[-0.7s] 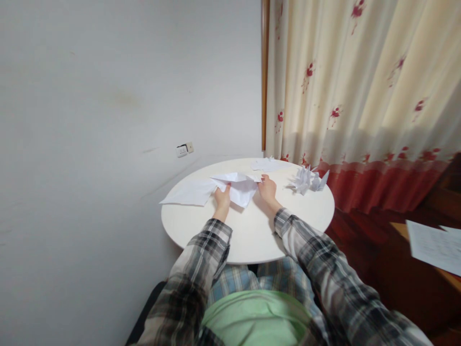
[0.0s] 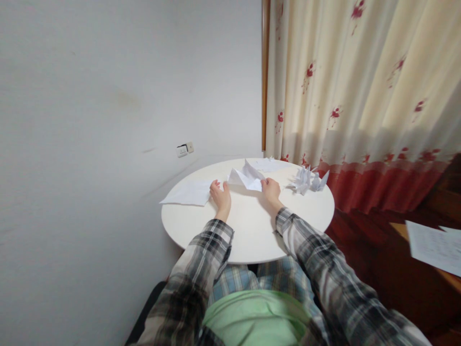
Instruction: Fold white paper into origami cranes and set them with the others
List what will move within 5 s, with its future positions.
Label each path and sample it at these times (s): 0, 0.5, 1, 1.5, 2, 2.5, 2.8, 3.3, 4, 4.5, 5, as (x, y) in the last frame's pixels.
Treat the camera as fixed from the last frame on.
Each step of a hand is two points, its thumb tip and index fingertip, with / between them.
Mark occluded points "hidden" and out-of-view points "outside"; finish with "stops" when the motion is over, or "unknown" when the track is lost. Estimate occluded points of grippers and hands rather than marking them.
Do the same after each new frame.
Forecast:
creased white paper sheet: (246, 178) (242, 181) (241, 179) (241, 180) (243, 178) (244, 175) (245, 181) (246, 187) (243, 188) (241, 192) (242, 195)
left hand: (224, 184)/(218, 180) (252, 195)/(253, 184) (246, 193)/(250, 183) (240, 189)/(246, 182) (238, 188)/(243, 183) (238, 190)/(242, 187) (238, 192)/(243, 191) (240, 194)/(242, 196) (243, 195)/(246, 198) (243, 198)/(246, 197) (242, 197)/(234, 192)
right hand: (263, 181)/(262, 185) (257, 179)/(255, 183) (258, 177)/(255, 181) (257, 178)/(255, 181) (261, 177)/(260, 184) (266, 179)/(261, 183) (263, 181)/(260, 187) (271, 186)/(268, 184) (262, 189)/(260, 190) (255, 193)/(254, 191) (250, 197)/(250, 191)

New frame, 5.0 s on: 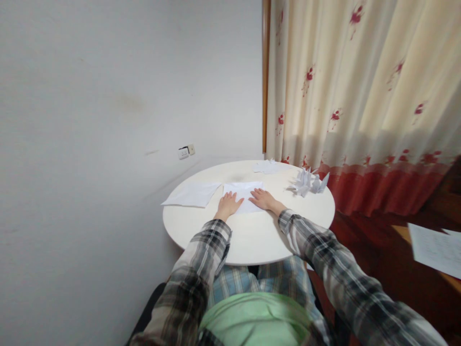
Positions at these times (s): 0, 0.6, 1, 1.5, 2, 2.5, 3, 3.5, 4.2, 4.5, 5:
creased white paper sheet: (243, 197) (246, 207) (246, 208) (250, 199) (238, 180) (191, 180) (195, 193) stops
white paper crane: (303, 187) (303, 187) (303, 187) (303, 187) (303, 187) (303, 187) (303, 187) (303, 188) (267, 188) (253, 190) (251, 191)
left hand: (242, 198)/(235, 193) (242, 196)/(236, 198) (244, 199)/(237, 193) (240, 194)/(237, 189) (226, 188)/(225, 182) (205, 193)/(192, 190) (208, 192)/(199, 191) (218, 190)/(213, 184) (241, 194)/(241, 190) (250, 193)/(249, 189) (249, 191)/(250, 193)
right hand: (250, 199)/(251, 192) (251, 195)/(257, 193) (245, 201)/(247, 194) (260, 193)/(267, 190) (269, 182)/(270, 177) (282, 178)/(287, 168) (295, 180)/(302, 170) (292, 184)/(295, 175) (265, 181)/(267, 175) (255, 183)/(259, 176) (251, 184)/(256, 177)

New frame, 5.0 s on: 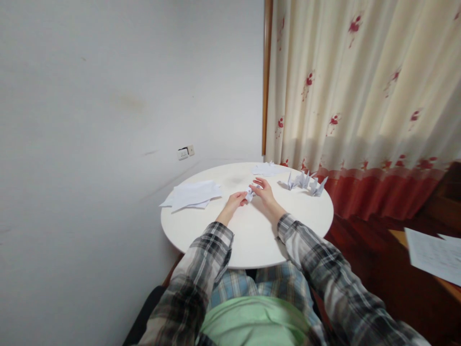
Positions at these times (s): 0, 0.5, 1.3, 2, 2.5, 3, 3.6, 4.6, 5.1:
white paper crane: (250, 194) (250, 191) (246, 191) stops
left hand: (248, 193)/(249, 196) (248, 193)/(246, 194) (242, 193)/(242, 193) (239, 193)/(235, 193) (237, 192)/(233, 189) (238, 192)/(234, 188) (242, 191)/(238, 188) (231, 188)/(231, 187) (235, 189)/(233, 186)
right hand: (250, 186)/(256, 180) (250, 190)/(256, 180) (252, 194)/(252, 186) (249, 186)/(246, 189) (248, 187)/(248, 190) stops

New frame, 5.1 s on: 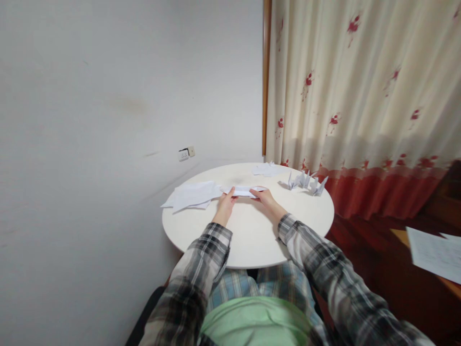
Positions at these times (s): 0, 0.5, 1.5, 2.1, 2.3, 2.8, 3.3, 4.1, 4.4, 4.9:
left hand: (235, 189)/(233, 187) (231, 191)/(229, 190) (238, 196)/(237, 183) (242, 192)/(242, 191) (242, 192)/(242, 192) (242, 190)/(243, 192) (238, 188)/(242, 191) (235, 190)/(238, 189) (245, 193)/(243, 187) (238, 190)/(241, 188)
right hand: (247, 190)/(251, 191) (245, 194)/(248, 188) (256, 188)/(254, 184) (256, 184)/(258, 180) (253, 185)/(261, 177) (252, 187)/(257, 180) (249, 188)/(255, 189) (246, 196)/(249, 192) (248, 190)/(254, 188) (249, 187)/(251, 187)

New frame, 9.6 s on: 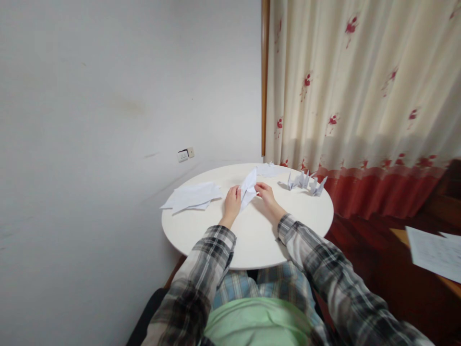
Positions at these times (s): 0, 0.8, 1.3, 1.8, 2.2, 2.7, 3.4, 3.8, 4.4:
left hand: (238, 190)/(241, 187) (242, 191)/(242, 186) (237, 195)/(238, 190) (235, 193)/(235, 191) (239, 196)/(239, 188) (241, 194)/(238, 192) (235, 193)/(232, 191) (234, 193)/(231, 192) (240, 194)/(238, 192)
right hand: (254, 187)/(254, 186) (252, 188)/(253, 186) (249, 190)/(249, 189) (249, 188)/(254, 189) (251, 186)/(256, 192) (257, 186)/(260, 188) (264, 179)/(265, 185) (260, 187)/(262, 181) unknown

